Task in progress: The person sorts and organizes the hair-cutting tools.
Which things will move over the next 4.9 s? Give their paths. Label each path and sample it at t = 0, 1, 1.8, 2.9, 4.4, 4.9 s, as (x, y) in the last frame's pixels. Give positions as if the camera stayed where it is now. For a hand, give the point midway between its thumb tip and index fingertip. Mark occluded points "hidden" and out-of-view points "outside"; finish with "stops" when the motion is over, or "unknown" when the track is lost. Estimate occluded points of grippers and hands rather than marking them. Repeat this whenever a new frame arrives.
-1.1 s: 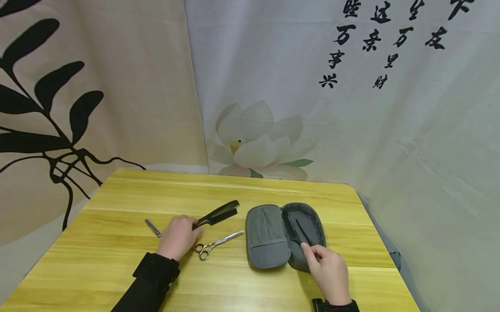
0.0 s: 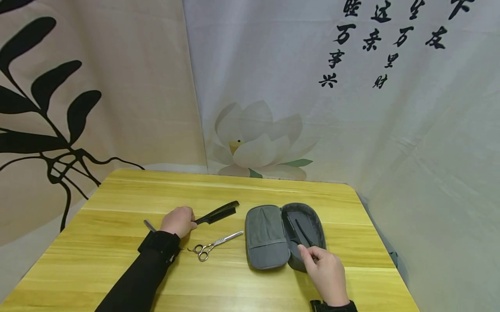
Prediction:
black handled comb: (212, 214) (209, 205) (202, 193) (216, 210) (244, 239) (246, 236)
left hand: (191, 226) (190, 219) (198, 217) (226, 239) (265, 265) (260, 264)
right hand: (298, 253) (297, 253) (297, 254) (296, 254) (266, 271) (268, 267)

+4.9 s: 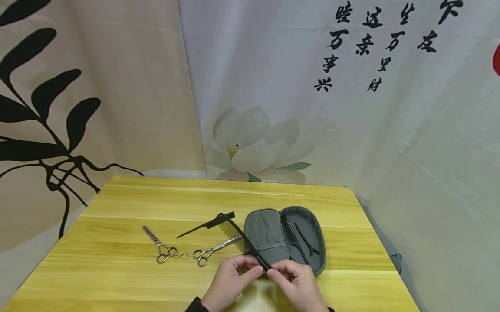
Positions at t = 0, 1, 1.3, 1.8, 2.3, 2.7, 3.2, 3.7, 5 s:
black handled comb: (245, 240) (243, 247) (244, 247) (240, 248) (239, 248) (239, 248) (272, 222) (295, 211) (299, 229)
left hand: (259, 268) (244, 251) (244, 249) (244, 250) (239, 246) (239, 245) (238, 247) (246, 260) (249, 260)
right hand: (267, 272) (265, 273) (263, 275) (264, 275) (261, 273) (265, 265) (291, 248) (307, 241) (314, 242)

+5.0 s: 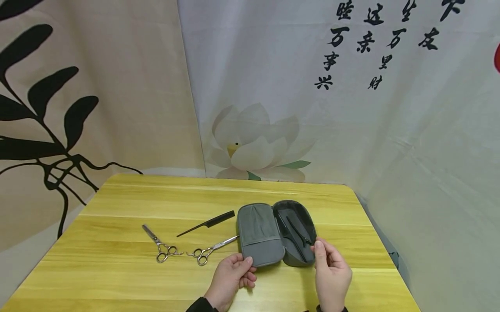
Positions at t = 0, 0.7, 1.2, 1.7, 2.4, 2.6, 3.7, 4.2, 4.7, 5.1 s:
right hand: (314, 241) (305, 240) (309, 244) (302, 249) (300, 245) (300, 246) (291, 257) (294, 257) (291, 255) (288, 256)

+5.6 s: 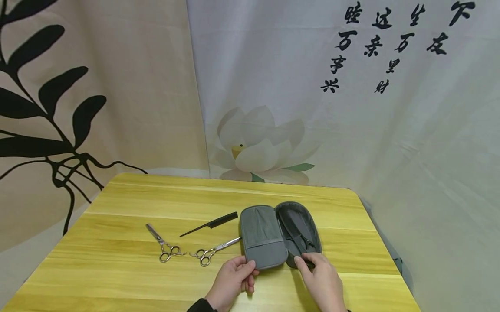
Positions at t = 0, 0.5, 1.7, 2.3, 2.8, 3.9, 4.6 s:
black tail comb: (212, 224) (212, 224) (212, 224) (214, 228) (210, 225) (208, 222) (239, 249)
left hand: (253, 263) (241, 251) (196, 236) (193, 237) (191, 237) (225, 239) (261, 266)
right hand: (296, 257) (296, 257) (291, 254) (289, 255) (289, 255) (288, 257) (266, 276)

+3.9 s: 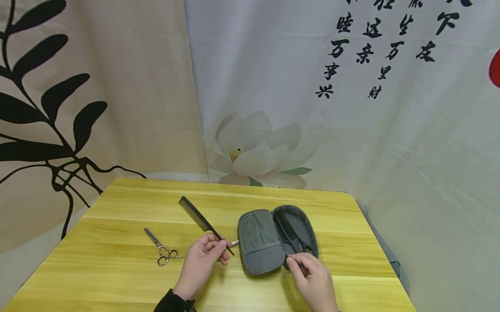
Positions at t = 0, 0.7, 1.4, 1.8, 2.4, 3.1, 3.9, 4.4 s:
black tail comb: (205, 224) (236, 252) (236, 257) (241, 258) (245, 258) (289, 223) (301, 234) (300, 235)
left hand: (223, 241) (258, 269) (257, 270) (242, 257) (240, 259) (237, 259) (247, 265) (246, 265)
right hand: (285, 259) (263, 278) (265, 277) (270, 270) (272, 271) (302, 250) (312, 256) (310, 257)

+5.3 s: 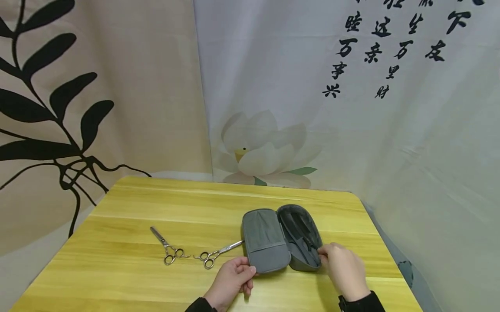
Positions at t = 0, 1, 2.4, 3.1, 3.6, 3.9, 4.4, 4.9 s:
left hand: (254, 266) (253, 266) (253, 266) (250, 261) (248, 261) (240, 253) (224, 249) (220, 258)
right hand: (316, 256) (307, 257) (306, 256) (307, 258) (307, 258) (308, 257) (307, 251) (298, 253)

